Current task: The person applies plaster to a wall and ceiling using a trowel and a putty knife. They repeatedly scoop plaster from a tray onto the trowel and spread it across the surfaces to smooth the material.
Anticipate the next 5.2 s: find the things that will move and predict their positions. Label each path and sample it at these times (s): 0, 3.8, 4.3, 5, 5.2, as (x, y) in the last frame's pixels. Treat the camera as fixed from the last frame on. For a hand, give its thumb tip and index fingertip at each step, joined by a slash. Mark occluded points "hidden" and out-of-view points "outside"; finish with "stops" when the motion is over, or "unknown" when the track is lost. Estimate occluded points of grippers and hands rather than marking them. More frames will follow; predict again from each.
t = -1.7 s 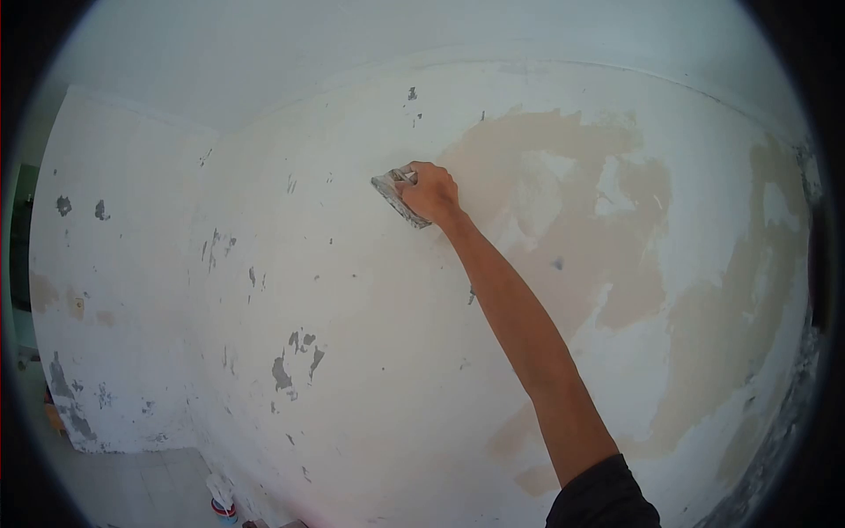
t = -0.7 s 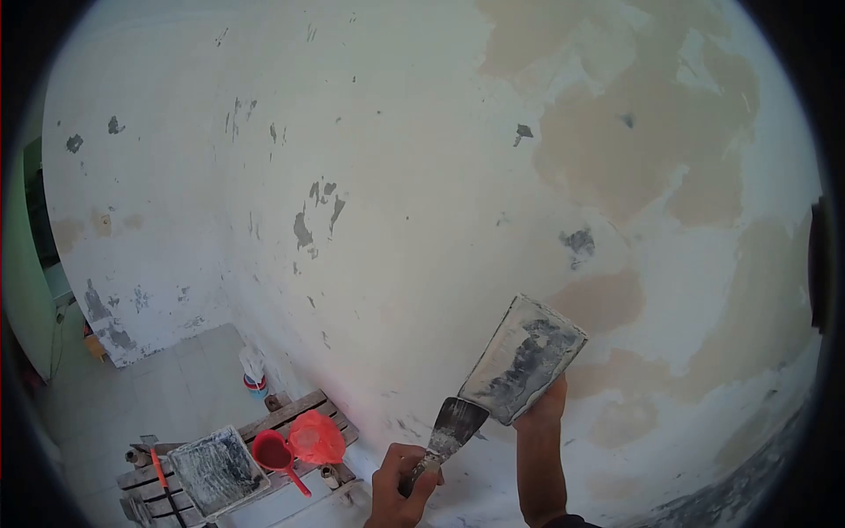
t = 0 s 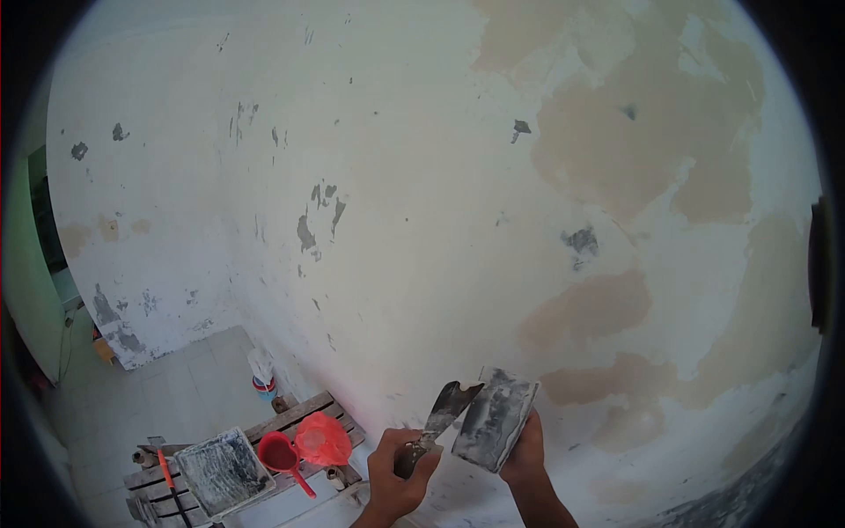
rectangular plastering trowel: (495, 420) hidden (517, 7) (354, 510) outside
putty knife: (437, 424) hidden (365, 484) (227, 496) (236, 490)

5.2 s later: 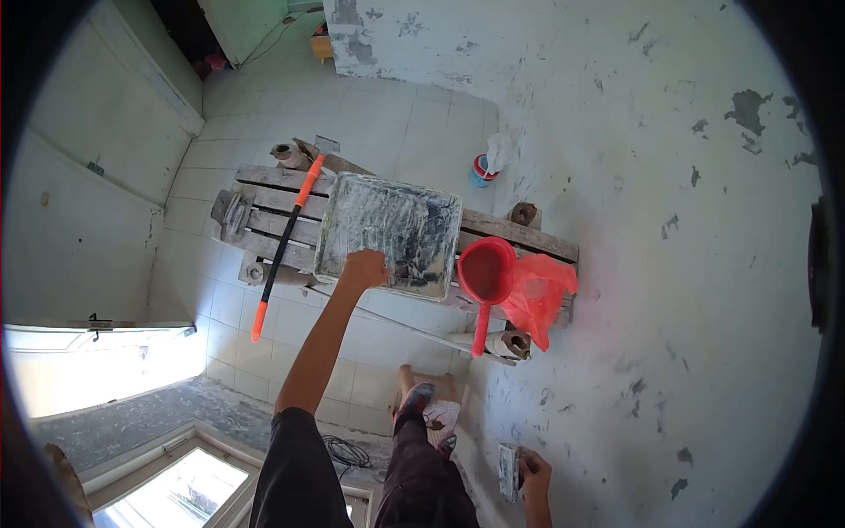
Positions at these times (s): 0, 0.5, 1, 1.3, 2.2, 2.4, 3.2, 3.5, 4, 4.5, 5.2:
rectangular plastering trowel: (510, 471) (514, 481) (509, 482) (511, 480) (513, 475) (516, 476) (521, 473) stops
putty knife: (389, 272) (415, 269) (429, 262) (422, 238) (433, 241) (419, 250) (423, 258) (429, 253) (423, 263) (433, 255) (414, 277)
left hand: (387, 274)/(378, 269) (407, 272)/(400, 269) (417, 259)/(416, 253) (413, 244)/(410, 241) (420, 244)/(417, 237) (408, 249)/(405, 242) (413, 256)/(410, 251) (420, 253)/(419, 248) (410, 262)/(408, 257) (420, 255)/(420, 248) (403, 277)/(404, 270)
right hand: (519, 462)/(520, 452) (527, 470)/(523, 466) (521, 476)/(519, 470) (523, 474)/(521, 468) (525, 475)/(522, 468) (527, 475)/(525, 468) (532, 473)/(529, 467) stops

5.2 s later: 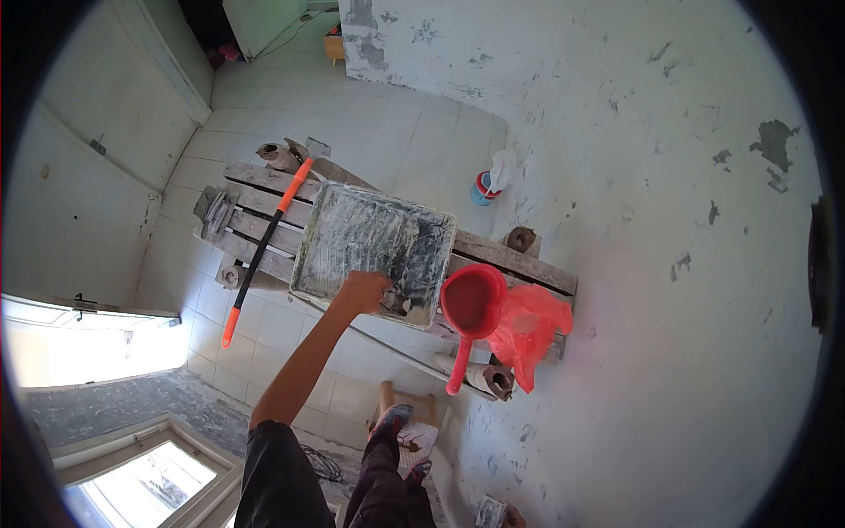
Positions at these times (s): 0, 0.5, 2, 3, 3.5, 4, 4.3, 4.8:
rectangular plastering trowel: (490, 512) (481, 506) (384, 361) (391, 360) (391, 360) (407, 391) (520, 459) outside
putty knife: (392, 301) (404, 305) (404, 302) (403, 306) (412, 307) (391, 324) (500, 462) outside
left hand: (380, 300)/(382, 291) (393, 303)/(392, 295) (399, 304)/(396, 297) (389, 308)/(385, 303) (401, 308)/(401, 305) (377, 347)/(377, 338) (456, 474)/(473, 468) outside
right hand: (502, 511)/(500, 503) (493, 504)/(486, 497) (389, 363)/(397, 319) (397, 361)/(399, 319) (398, 362)/(398, 324) (420, 384)/(431, 354) (545, 456)/(530, 438) outside

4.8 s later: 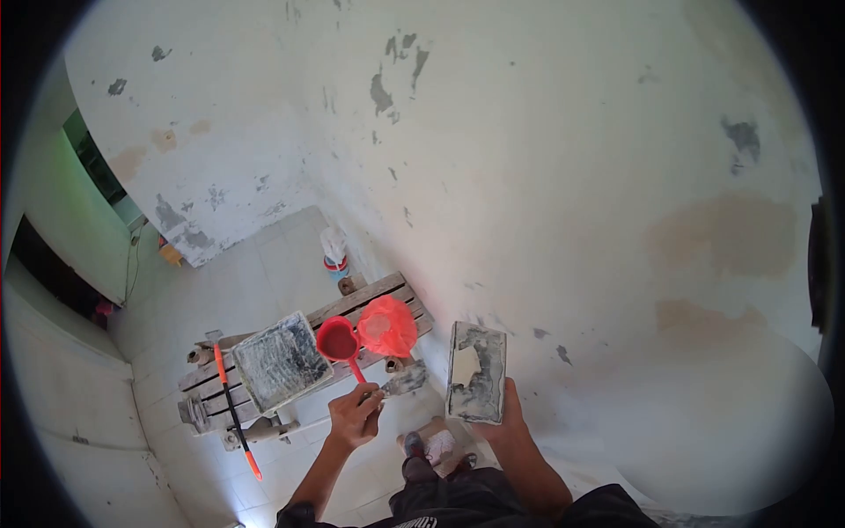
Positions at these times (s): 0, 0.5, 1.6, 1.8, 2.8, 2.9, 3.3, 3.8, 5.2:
rectangular plastering trowel: (477, 372) (644, 456) (690, 438) (707, 404) (711, 435) (708, 417) (755, 394) (736, 427) (765, 424)
putty knife: (396, 384) (517, 393) (560, 407) (545, 408) (550, 412) (551, 410) (514, 393) (523, 391) (538, 404)
left hand: (380, 404)/(380, 396) (504, 409)/(500, 407) (551, 420)/(545, 418) (537, 421)/(531, 418) (542, 423)/(535, 423) (541, 423)/(535, 423) (506, 410)/(499, 387) (506, 410)/(498, 378) (530, 422)/(523, 396)
right hand: (494, 374)/(469, 363) (645, 469)/(644, 442) (684, 462)/(699, 438) (704, 425)/(712, 413) (705, 457)/(716, 442) (704, 439)/(712, 427) (753, 417)/(749, 411) (736, 447)/(738, 439) (763, 438)/(765, 434)

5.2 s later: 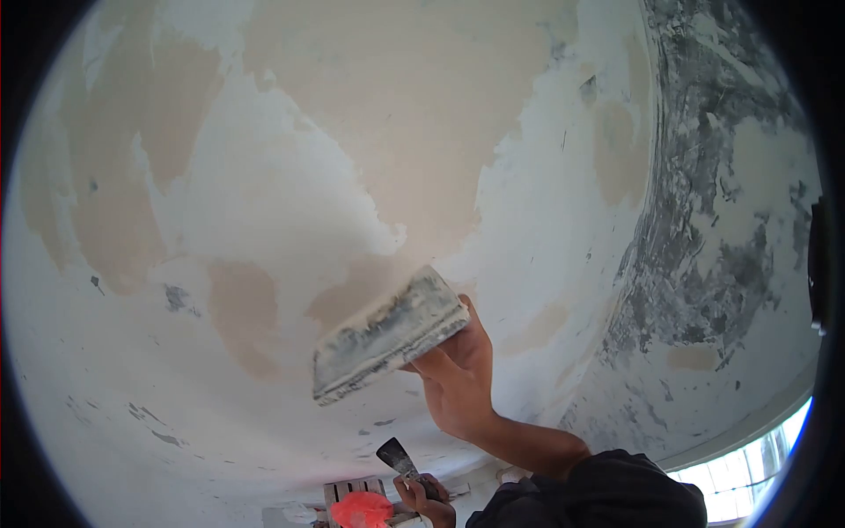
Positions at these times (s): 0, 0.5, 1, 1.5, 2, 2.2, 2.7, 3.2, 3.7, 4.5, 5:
rectangular plastering trowel: (389, 337) (429, 243) (467, 288) (488, 190) (365, 223) (410, 156) (400, 263) (494, 292) (427, 261) (507, 286) (362, 347)
left hand: (411, 478)/(393, 473) (412, 470)/(414, 469) (413, 472)/(416, 473) (414, 476)/(419, 476) unknown
right hand: (411, 337)/(428, 312) (463, 243)/(473, 242) (498, 282)/(504, 277) (523, 206)/(528, 197) (400, 218)/(422, 227) (451, 171)/(459, 171) (428, 261)/(442, 261) (518, 296)/(523, 268) (453, 256)/(463, 255) (528, 280)/(532, 261) (383, 344)/(390, 305)

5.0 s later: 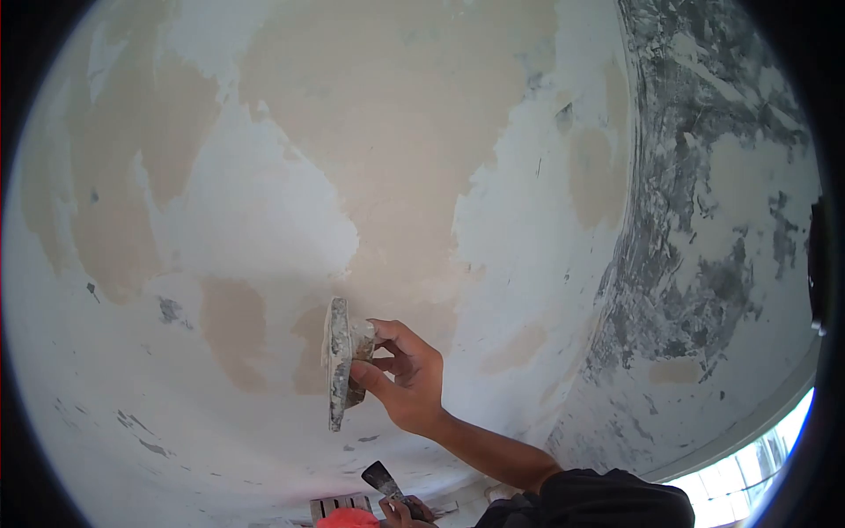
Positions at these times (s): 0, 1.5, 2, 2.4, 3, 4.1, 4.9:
rectangular plastering trowel: (343, 362) (359, 373) (485, 295) (384, 390) (436, 334) (279, 396) (312, 375)
putty knife: (387, 487) (385, 490) (380, 497) (385, 491) (378, 506) (363, 513) (372, 503)
left hand: (387, 504)/(381, 494) (393, 506)/(383, 498) (394, 511)/(375, 507) (392, 506)/(378, 500) (386, 517)/(377, 512) (373, 524)/(367, 521) (385, 515)/(370, 508)
right hand: (363, 360)/(370, 324) (373, 372)/(373, 342) (495, 286)/(501, 271) (396, 383)/(396, 356) (448, 332)/(458, 308) (297, 396)/(302, 376) (330, 378)/(352, 357)

